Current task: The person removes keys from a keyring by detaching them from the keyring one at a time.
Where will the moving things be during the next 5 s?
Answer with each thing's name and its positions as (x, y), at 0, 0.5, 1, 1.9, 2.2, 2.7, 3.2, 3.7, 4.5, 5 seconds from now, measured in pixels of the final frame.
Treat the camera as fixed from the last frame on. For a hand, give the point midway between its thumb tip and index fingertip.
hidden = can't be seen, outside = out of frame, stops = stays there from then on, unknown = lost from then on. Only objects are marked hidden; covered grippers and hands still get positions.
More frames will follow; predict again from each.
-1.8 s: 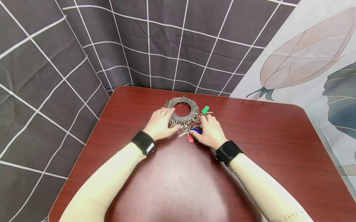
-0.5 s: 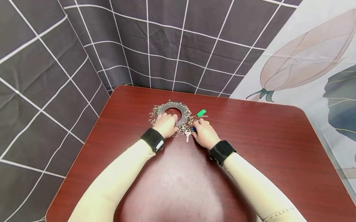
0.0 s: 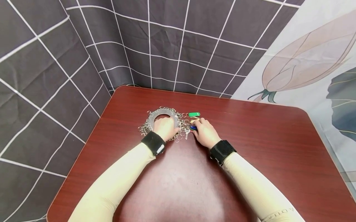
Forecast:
left hand: (178, 127) (183, 129) (182, 131) (181, 135) (182, 135) (185, 125) stops
right hand: (195, 128) (193, 131) (193, 128) (197, 135) (195, 130) (189, 130) (198, 126) (197, 132) (188, 128) (191, 128)

